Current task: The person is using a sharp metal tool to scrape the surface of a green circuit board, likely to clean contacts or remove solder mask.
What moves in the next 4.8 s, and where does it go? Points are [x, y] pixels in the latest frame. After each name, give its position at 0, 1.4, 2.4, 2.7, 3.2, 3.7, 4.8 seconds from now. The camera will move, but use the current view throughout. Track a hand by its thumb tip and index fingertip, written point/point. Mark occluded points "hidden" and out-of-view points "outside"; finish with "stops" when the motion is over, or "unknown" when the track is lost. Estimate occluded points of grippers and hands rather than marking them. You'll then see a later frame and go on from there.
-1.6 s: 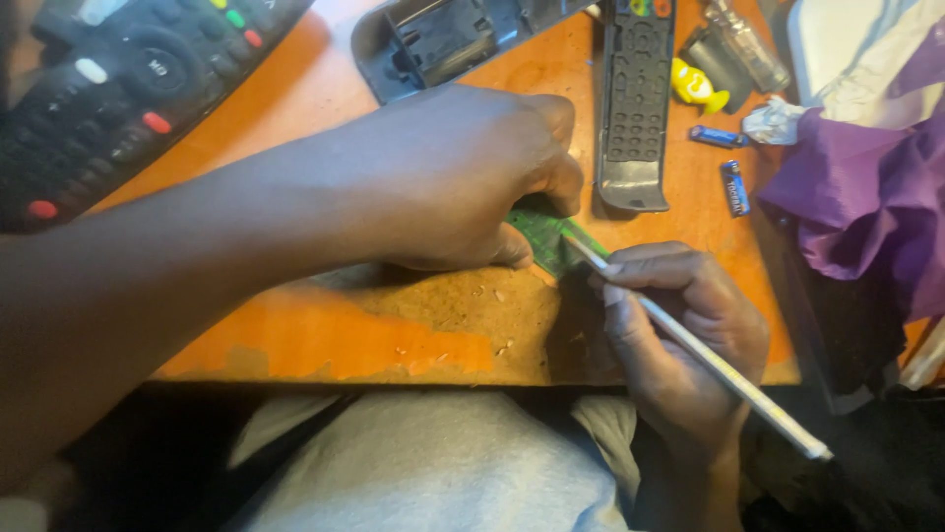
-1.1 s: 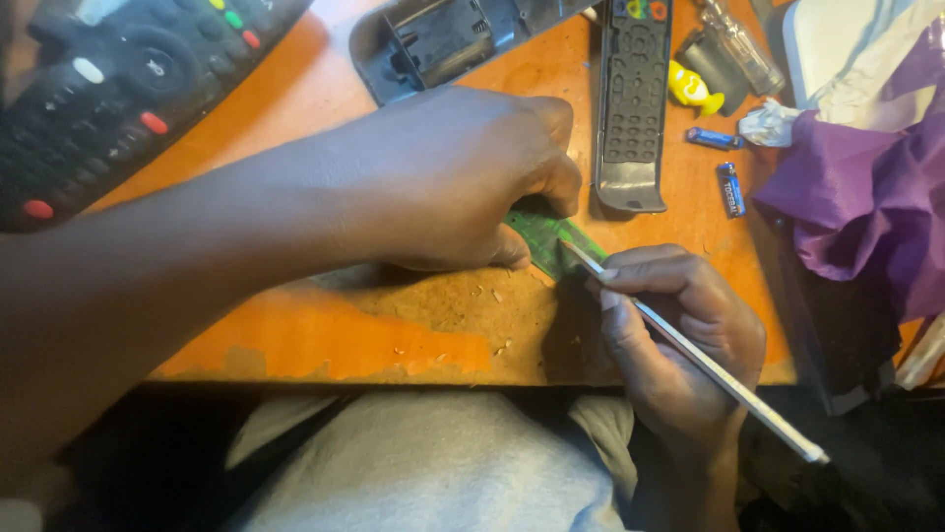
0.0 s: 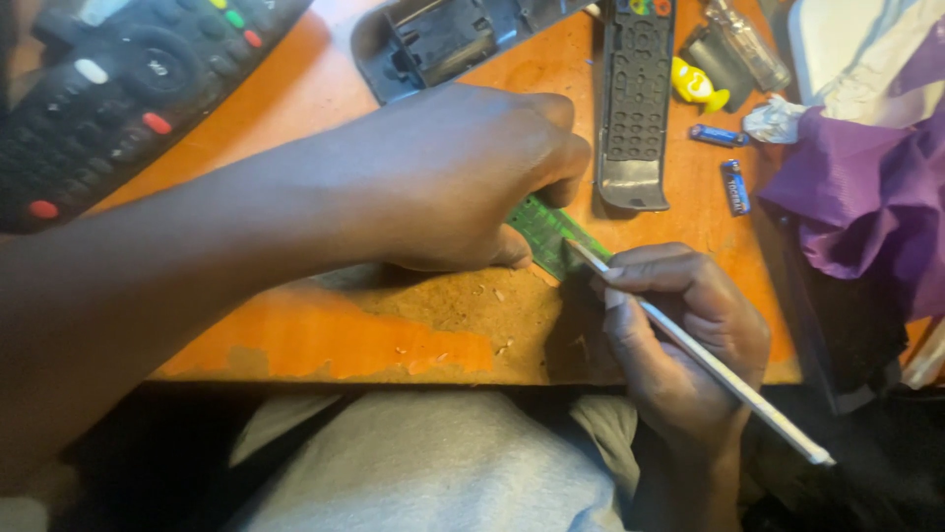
white and black striped pencil: [697, 350] [731, 362] [701, 318] [697, 319] stops
right hand: [618, 292]/[615, 284] [659, 297]/[654, 288] [640, 280]/[627, 269] [634, 281]/[623, 274] stops

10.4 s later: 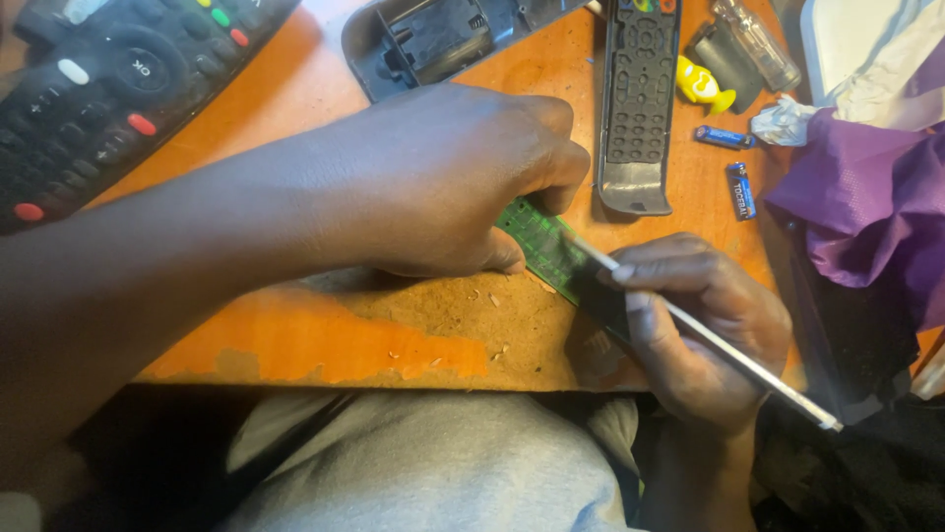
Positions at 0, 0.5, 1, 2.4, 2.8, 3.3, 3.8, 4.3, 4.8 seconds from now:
green circuit board: [576, 272] [573, 273] [573, 274] [605, 284] [607, 282] [592, 275] [584, 290] [575, 279] [570, 277]
white and black striped pencil: [703, 331] [696, 332] [696, 334] [739, 351] [746, 344] [726, 368] [713, 382] [701, 385] [686, 383]
left hand: [508, 263]/[524, 215] [507, 265]/[524, 217] [508, 267]/[523, 216] [532, 280]/[590, 216] [529, 279]/[558, 242] [532, 299]/[579, 218] [518, 292]/[570, 230] stops
right hand: [635, 291]/[624, 279] [631, 288]/[619, 277] [629, 295]/[614, 288] [712, 318]/[690, 283] [719, 310]/[734, 285] [674, 325]/[681, 302] [674, 357]/[670, 324] [636, 333]/[630, 315] [622, 334]/[613, 318]

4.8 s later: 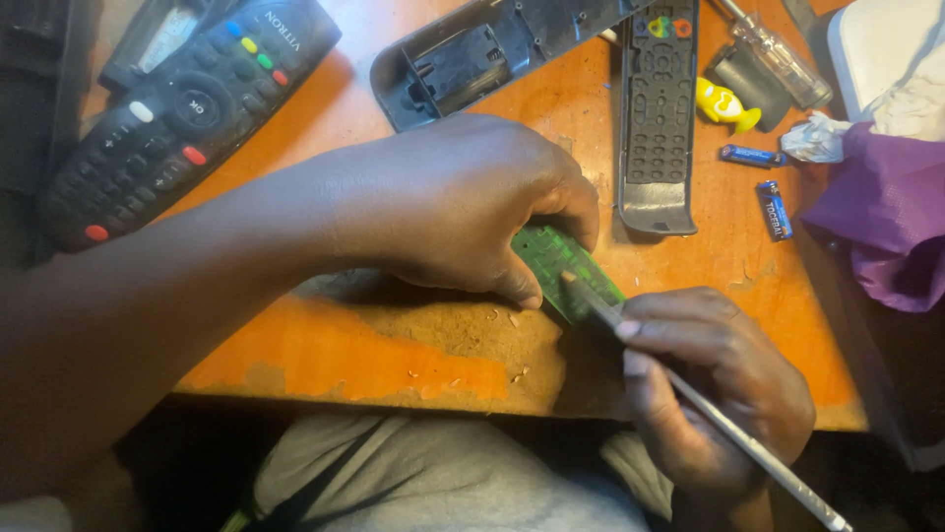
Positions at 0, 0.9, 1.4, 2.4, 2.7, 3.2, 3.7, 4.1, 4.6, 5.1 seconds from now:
green circuit board: [583, 294] [582, 294] [585, 295] [582, 302] [579, 305] [580, 310] [580, 313] [583, 315] [580, 313] [575, 303]
white and black striped pencil: [704, 405] [687, 411] [699, 403] [705, 388] [694, 397] [696, 381] [699, 387] [701, 380] [696, 381] [678, 399]
right hand: [635, 351]/[626, 336] [619, 362]/[609, 346] [638, 345]/[624, 336] [644, 340]/[636, 327] [632, 349]/[622, 335] [641, 337]/[634, 324] [637, 343]/[631, 329] [642, 342]/[636, 325] [638, 338]/[631, 325] [617, 358]/[606, 346]

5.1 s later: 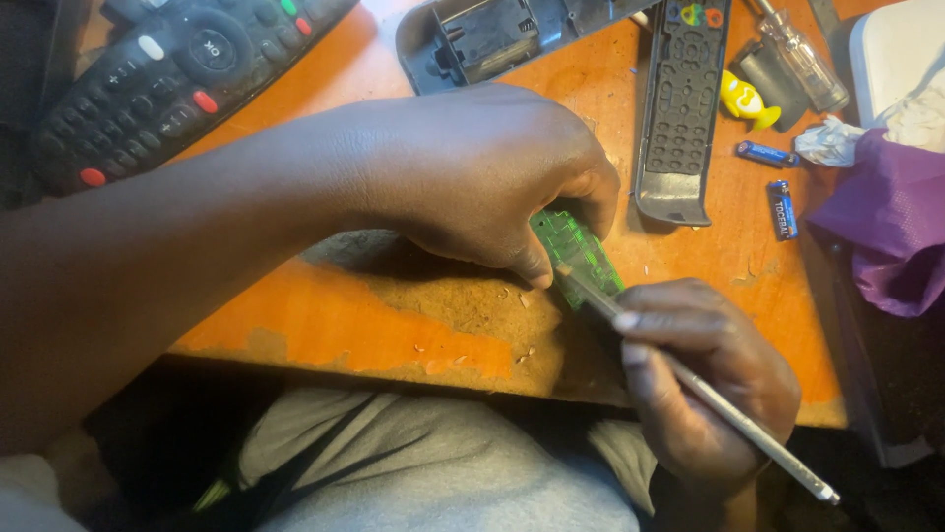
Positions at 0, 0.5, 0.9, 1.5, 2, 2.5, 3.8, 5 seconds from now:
green circuit board: [594, 287] [588, 285] [591, 282] [589, 281] [603, 297] [601, 306] [587, 289] [588, 285]
white and black striped pencil: [697, 384] [701, 378] [694, 386] [684, 393] [723, 383] [723, 384] [691, 370] [694, 369]
right hand: [637, 341]/[625, 329] [648, 329]/[637, 319] [635, 335]/[625, 324] [618, 344]/[610, 331] [667, 338]/[679, 329] [670, 337]/[682, 316] [640, 338]/[642, 330] [641, 337]/[642, 329]

